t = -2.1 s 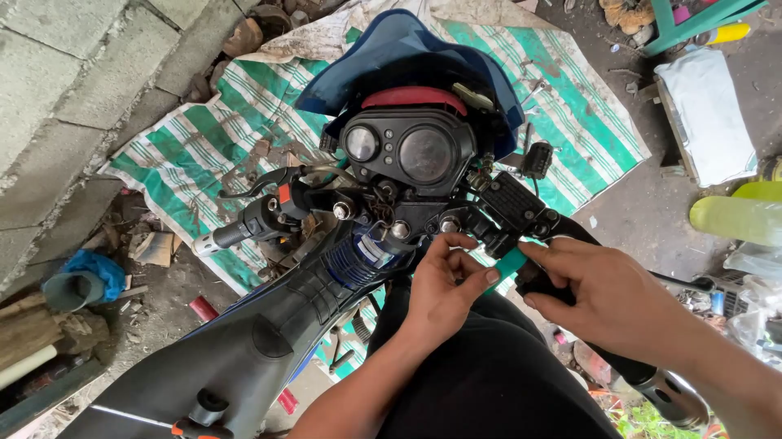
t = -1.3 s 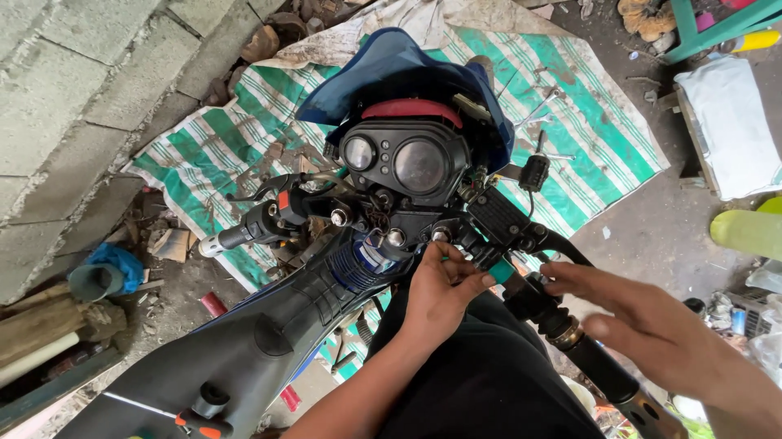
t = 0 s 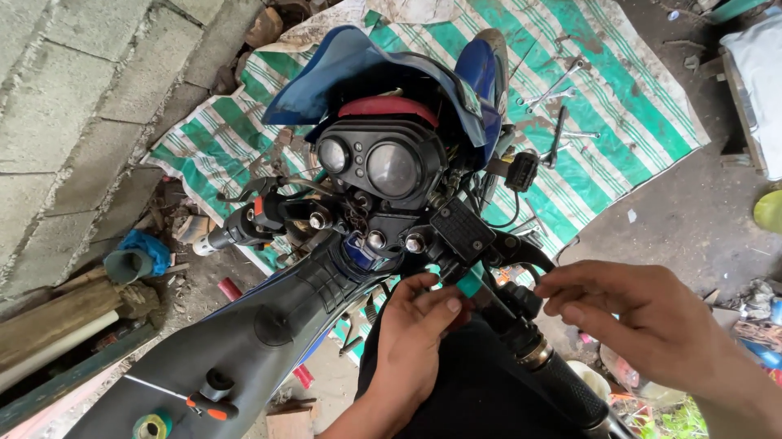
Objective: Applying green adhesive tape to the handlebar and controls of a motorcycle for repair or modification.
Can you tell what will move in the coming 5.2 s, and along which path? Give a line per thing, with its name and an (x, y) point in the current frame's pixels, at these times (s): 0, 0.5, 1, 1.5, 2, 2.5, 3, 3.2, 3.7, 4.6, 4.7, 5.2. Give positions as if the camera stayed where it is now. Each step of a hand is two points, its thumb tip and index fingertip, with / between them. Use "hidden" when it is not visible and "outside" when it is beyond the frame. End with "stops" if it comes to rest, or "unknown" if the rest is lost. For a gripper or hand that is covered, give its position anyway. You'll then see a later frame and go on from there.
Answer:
left hand: (453, 301)/(436, 281) (442, 309)/(437, 275) (442, 298)/(436, 290) (460, 296)/(453, 286) (443, 293)/(426, 302) (391, 253)/(466, 277) (416, 267)/(438, 290) (416, 272)/(453, 268) (400, 274)/(450, 270) (434, 331)/(459, 261) (440, 318)/(463, 257) (453, 291)/(470, 229)
right hand: (569, 306)/(537, 287) (552, 293)/(525, 270) (548, 295)/(525, 276) (526, 302)/(525, 309) (534, 295)/(509, 272) (538, 304)/(511, 275) (547, 299)/(533, 279) (543, 305)/(525, 281) (532, 304)/(517, 279) (504, 328)/(510, 307) (514, 320)/(519, 300) (486, 324)/(488, 309)

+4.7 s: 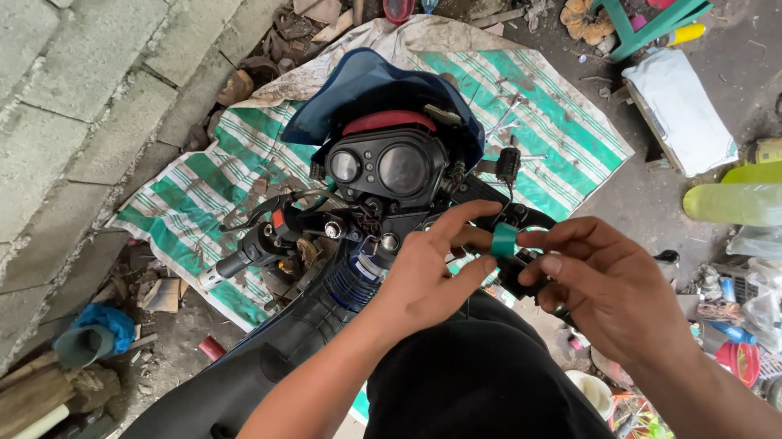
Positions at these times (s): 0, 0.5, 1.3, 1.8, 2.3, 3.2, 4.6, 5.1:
green adhesive tape strip: (503, 240) (507, 236) (512, 233) (518, 230) (519, 233) (514, 234) (518, 239) (508, 247)
left hand: (488, 262)/(499, 206) (494, 238)/(494, 190) (503, 233)/(498, 193) (510, 230)/(505, 180) (515, 240)/(505, 193) (501, 235)/(495, 188) (510, 241)/(498, 194) (493, 265)/(504, 202)
right hand: (547, 259)/(546, 243) (527, 263)/(527, 247) (528, 260)/(531, 260) (542, 257)/(550, 250) (539, 251)/(537, 248) (576, 264)/(567, 267) (595, 254)/(576, 258) (553, 356)/(554, 361)

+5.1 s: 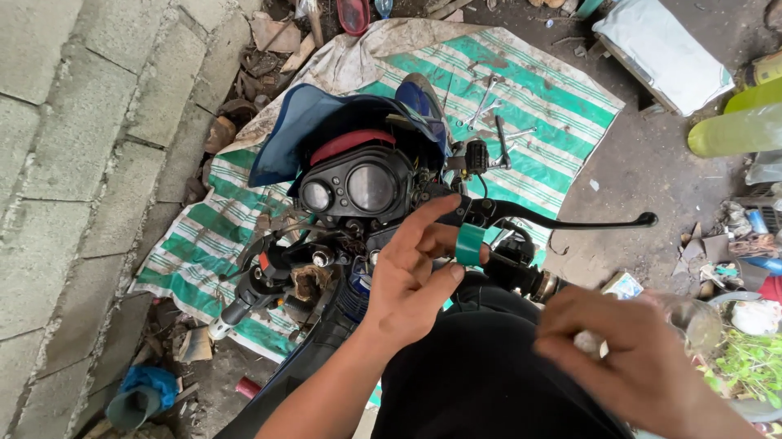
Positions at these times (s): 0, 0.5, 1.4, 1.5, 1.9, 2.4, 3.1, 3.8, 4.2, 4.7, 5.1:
green adhesive tape strip: (469, 245) (450, 287) (444, 311) (443, 313) (446, 307) (451, 284) (468, 248) (467, 250) (469, 257) (471, 258) (474, 249)
left hand: (459, 266)/(457, 202) (432, 329)/(424, 298) (418, 385)/(411, 368) (417, 385)/(412, 368) (423, 363)/(428, 349) (431, 324)/(426, 295) (464, 256)/(459, 258) (464, 259)/(438, 276) (463, 274)/(440, 263) (444, 267)/(443, 258) (390, 256)/(448, 251)
right hand: (539, 343)/(543, 348) (471, 295)/(451, 303) (447, 287)/(481, 318) (448, 289)/(482, 320) (450, 286)/(482, 318) (457, 274)/(464, 303) (460, 278)/(469, 272) (613, 386)/(578, 309) (559, 254)/(530, 235) (538, 229)/(518, 224) (525, 233)/(509, 243)

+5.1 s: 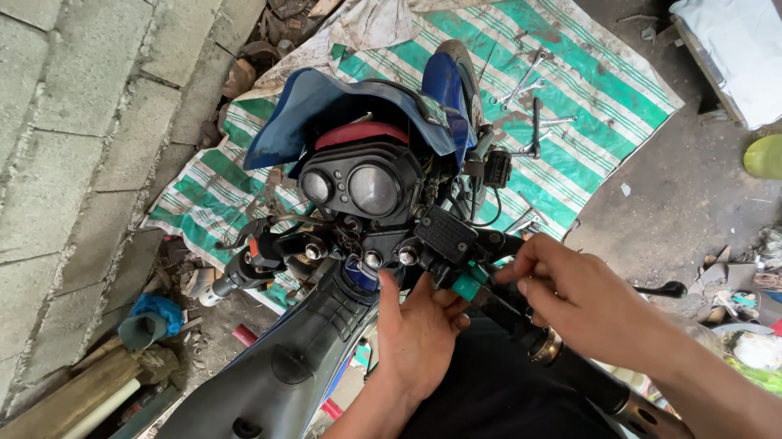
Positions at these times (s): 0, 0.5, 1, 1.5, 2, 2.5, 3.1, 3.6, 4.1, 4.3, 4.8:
green adhesive tape strip: (469, 283) (471, 283) (470, 285) (470, 284) (467, 283) (482, 258) (475, 290) (446, 337) (444, 329) (444, 323) (431, 348)
left hand: (378, 273)/(442, 276) (375, 267)/(451, 282) (371, 271)/(454, 274) (417, 294)/(438, 277) (428, 301)/(433, 273) (477, 283)/(485, 216) (470, 307)/(476, 236) (437, 358)/(441, 323) (422, 346)/(432, 337) (415, 360)/(421, 341) (400, 390)/(408, 337)
right hand: (528, 280)/(509, 285) (503, 281)/(504, 287) (506, 285)/(512, 276) (504, 300)/(495, 290) (512, 301)/(491, 274) (496, 265)/(504, 255) (488, 301)/(500, 272) (443, 374)/(448, 368) (421, 389)/(427, 391) (428, 380)/(432, 380) (441, 359)/(441, 355)

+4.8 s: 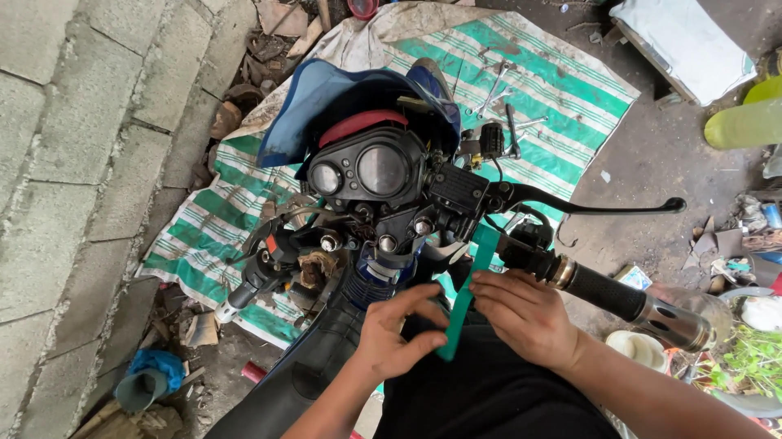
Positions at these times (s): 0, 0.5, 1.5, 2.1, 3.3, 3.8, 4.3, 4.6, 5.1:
green adhesive tape strip: (466, 295) (477, 257) (479, 243) (481, 245) (488, 234) (487, 237) (490, 219) (493, 193) (493, 187)
left hand: (444, 336)/(441, 290) (472, 265)/(454, 232) (486, 249)/(468, 252) (491, 246)/(465, 235) (392, 238)/(464, 228) (403, 235)/(467, 232) (474, 235)/(469, 214) (498, 215)/(489, 170) (500, 206)/(494, 146)
right hand: (477, 305)/(476, 302) (477, 300)/(467, 294) (566, 222)/(567, 222) (567, 211)/(559, 202) (538, 218)/(508, 206) (535, 235)/(506, 227) (551, 236)/(514, 225) (546, 223)/(526, 214) (501, 222)/(502, 221)

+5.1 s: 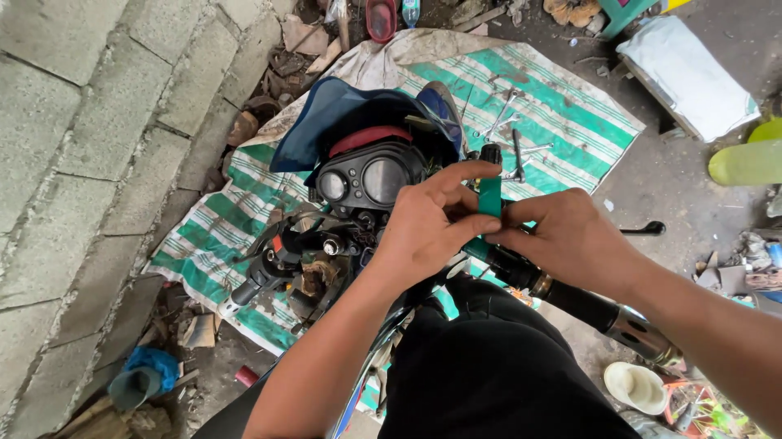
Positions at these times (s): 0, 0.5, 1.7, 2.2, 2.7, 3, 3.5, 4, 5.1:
green adhesive tape strip: (489, 201) (492, 217) (477, 259) (477, 260) (478, 253) stops
left hand: (493, 219)/(490, 163) (494, 243)/(500, 199) (467, 294)/(466, 282) (462, 283)/(469, 272) (442, 277)/(454, 260) (439, 267)/(459, 260) (473, 280)/(457, 270) (468, 279)/(450, 264) (489, 255)/(462, 250)
right hand: (495, 235)/(497, 234) (499, 242)/(508, 255) (467, 276)/(466, 286) (470, 271)/(475, 285) (484, 283)/(486, 297) (482, 301)/(485, 293) (615, 434)/(550, 378) (614, 304)/(592, 264) (544, 253)/(523, 235)

